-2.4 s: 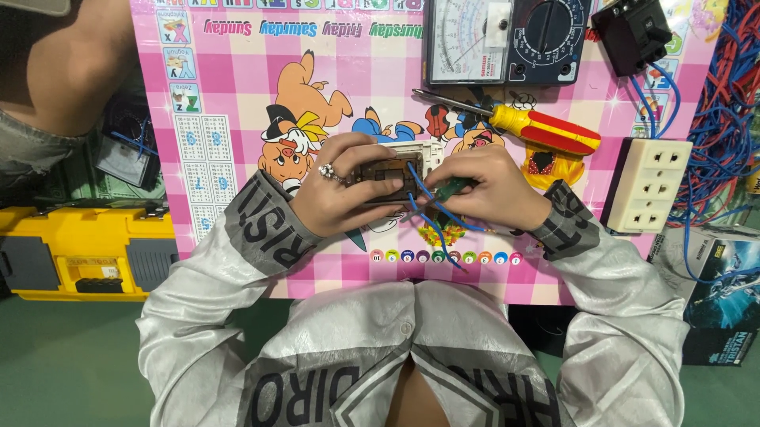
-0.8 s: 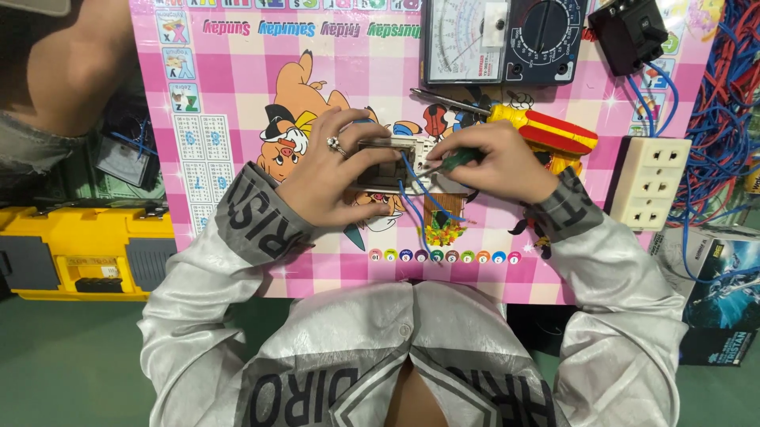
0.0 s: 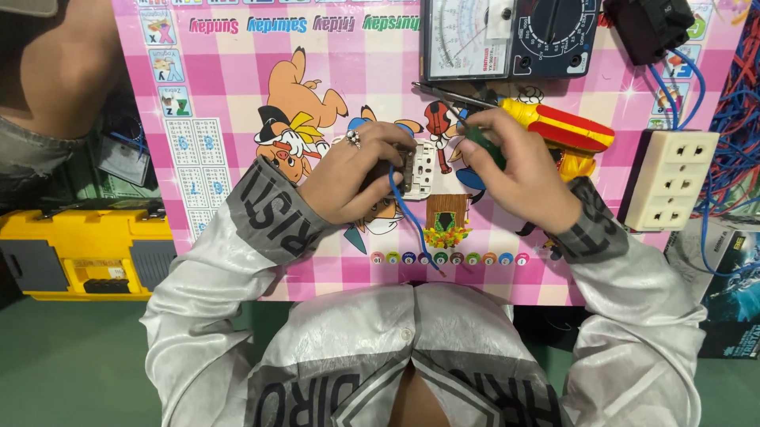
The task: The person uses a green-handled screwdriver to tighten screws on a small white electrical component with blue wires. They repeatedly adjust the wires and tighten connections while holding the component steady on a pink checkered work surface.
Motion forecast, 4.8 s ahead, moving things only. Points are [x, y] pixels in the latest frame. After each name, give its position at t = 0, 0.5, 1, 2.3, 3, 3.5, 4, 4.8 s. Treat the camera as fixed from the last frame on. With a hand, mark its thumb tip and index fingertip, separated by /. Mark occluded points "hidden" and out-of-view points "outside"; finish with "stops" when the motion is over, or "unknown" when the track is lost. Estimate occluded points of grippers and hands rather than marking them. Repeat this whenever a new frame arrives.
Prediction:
green-handled screwdriver: [473, 135] [468, 201] [466, 191] [454, 186] [450, 195] [470, 156] [495, 160] [495, 160]
white electrical component with blue wires: [404, 172] [403, 167] [404, 166] [398, 167] [399, 169] [391, 165] stops
left hand: [399, 174]/[400, 166] [376, 146]/[395, 146] [378, 148]/[397, 147] [378, 150]/[398, 149] [376, 150]/[396, 148] [371, 146]/[389, 143] stops
right hand: [465, 142]/[460, 125] [474, 207]/[466, 194] [468, 199]/[464, 190] [454, 197]/[453, 180] [444, 205]/[440, 187] [458, 169]/[451, 152] [404, 175]/[407, 167] [399, 174]/[406, 170]

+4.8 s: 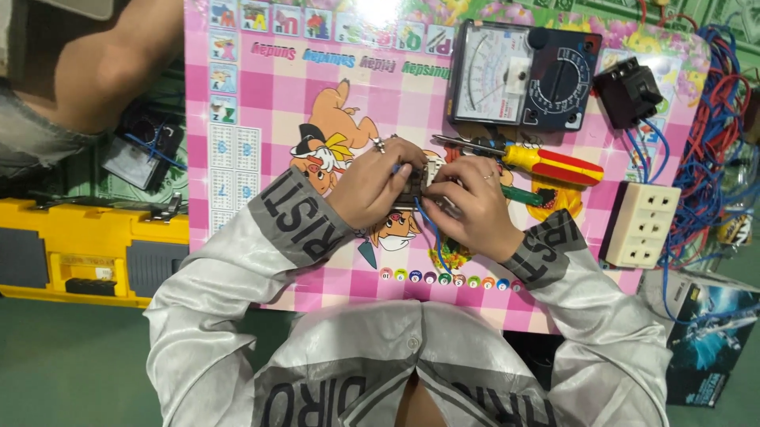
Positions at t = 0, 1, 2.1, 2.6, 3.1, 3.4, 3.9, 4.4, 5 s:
green-handled screwdriver: [511, 192] [511, 192] [500, 182] [499, 184] [500, 189] [488, 217] [504, 212] [459, 202] [445, 206]
white electrical component with blue wires: [417, 181] [424, 179] [418, 182] [401, 196] [397, 199] [395, 201] [411, 204] stops
left hand: [407, 166]/[420, 164] [411, 167]/[420, 165] [401, 159]/[414, 165] [388, 161]/[394, 179] [371, 164]/[380, 176] [373, 166]/[383, 177] [410, 179]/[411, 183] [406, 175]/[411, 177] [406, 173]/[409, 176]
right hand: [421, 196]/[427, 192] [620, 88]/[626, 92] [498, 172]/[501, 170] [511, 192]/[504, 179] [513, 208]/[522, 188] [509, 230]/[514, 208] [521, 199]/[516, 191] [471, 207]/[472, 199] [440, 212]/[444, 201]

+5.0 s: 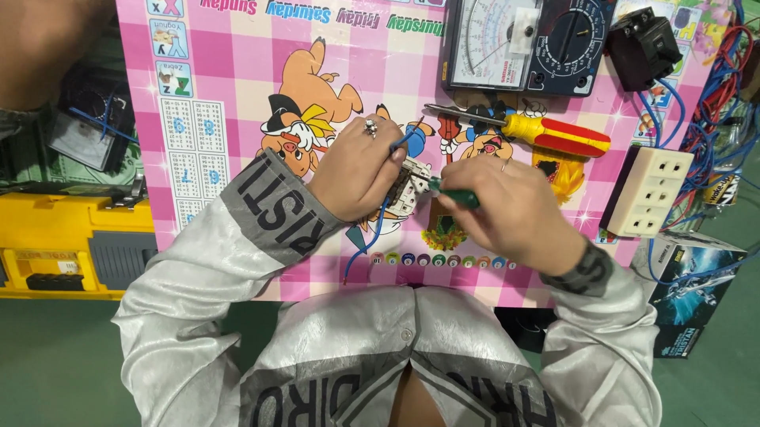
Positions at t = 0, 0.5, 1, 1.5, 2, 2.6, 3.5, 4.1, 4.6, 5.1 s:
green-handled screwdriver: [445, 191] [432, 174] [440, 199] [427, 182] [426, 180] [428, 180] [433, 183] [437, 183] [434, 185] [497, 188]
right hand: [440, 198]/[444, 185] [422, 176]/[462, 183] [442, 180]/[435, 200] [430, 186]/[433, 187] [422, 188]/[429, 181] [439, 183]/[437, 178] [417, 186]/[442, 179] [433, 179]/[439, 172] [432, 178]/[437, 177] [491, 175]/[494, 177]

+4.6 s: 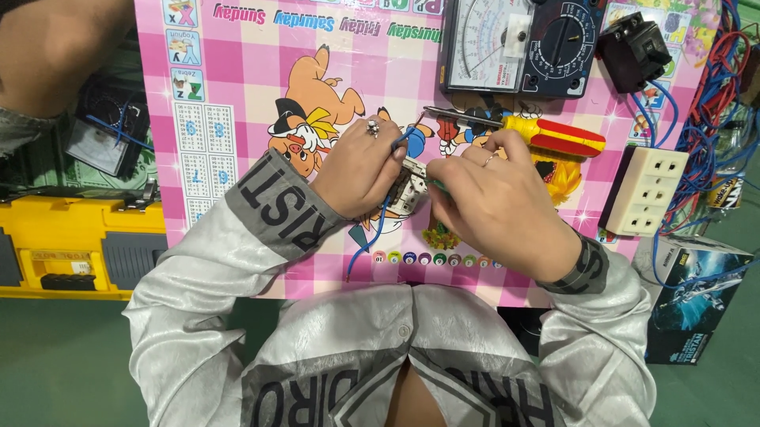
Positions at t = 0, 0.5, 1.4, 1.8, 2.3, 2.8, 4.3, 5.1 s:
green-handled screwdriver: [435, 181] [494, 182] hidden hidden [447, 148] [468, 150] [447, 157] [440, 157]
white electrical component with blue wires: [404, 189] [405, 186] [403, 188] [410, 178] [419, 170] stops
left hand: [402, 151]/[396, 147] [400, 150]/[396, 148] [401, 146]/[401, 147] [409, 129]/[410, 133] [412, 133]/[414, 139] stops
right hand: [433, 175]/[437, 174] [489, 171]/[492, 172] [420, 165]/[425, 171] [431, 159]/[429, 155] [461, 161]/[455, 133] [464, 144]/[481, 131] [447, 161]/[448, 146] [447, 156]/[440, 148]

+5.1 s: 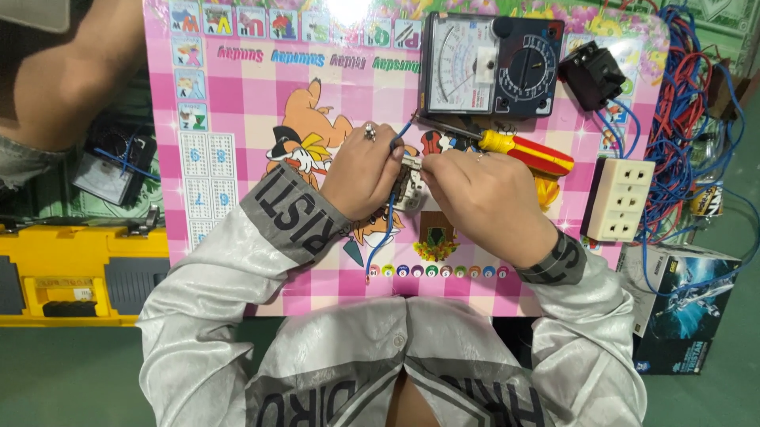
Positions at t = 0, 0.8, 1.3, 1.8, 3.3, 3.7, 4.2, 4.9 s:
green-handled screwdriver: [424, 170] [452, 169] [438, 163] [438, 163] [435, 164] [442, 170] [437, 169] [436, 170]
right hand: [430, 169]/[423, 161] [445, 155]/[451, 146] [442, 146]/[446, 138] [445, 146]/[446, 137] [438, 168]/[437, 160] [432, 171]/[448, 157] [432, 175]/[444, 160] [424, 173]/[438, 162]

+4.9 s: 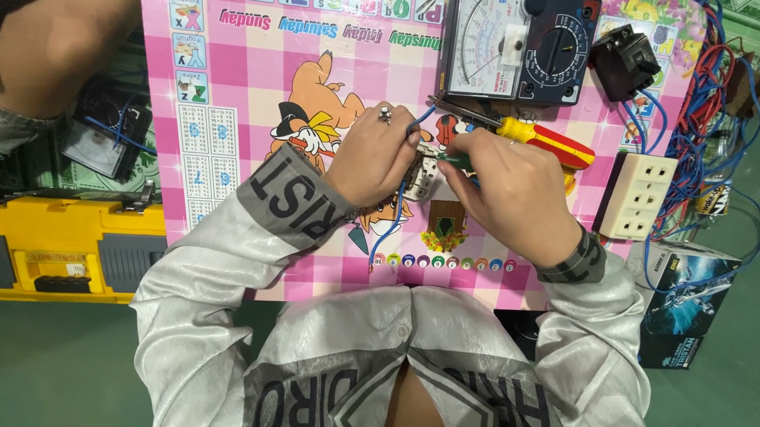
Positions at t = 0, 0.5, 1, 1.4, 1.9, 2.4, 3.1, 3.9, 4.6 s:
right hand: [441, 162]/[456, 151] [460, 150]/[474, 143] [453, 150]/[469, 141] [456, 149]/[470, 141] [455, 148]/[469, 141] [456, 151]/[462, 142] [459, 160]/[459, 147] [457, 153]/[465, 139] [446, 144]/[459, 140]

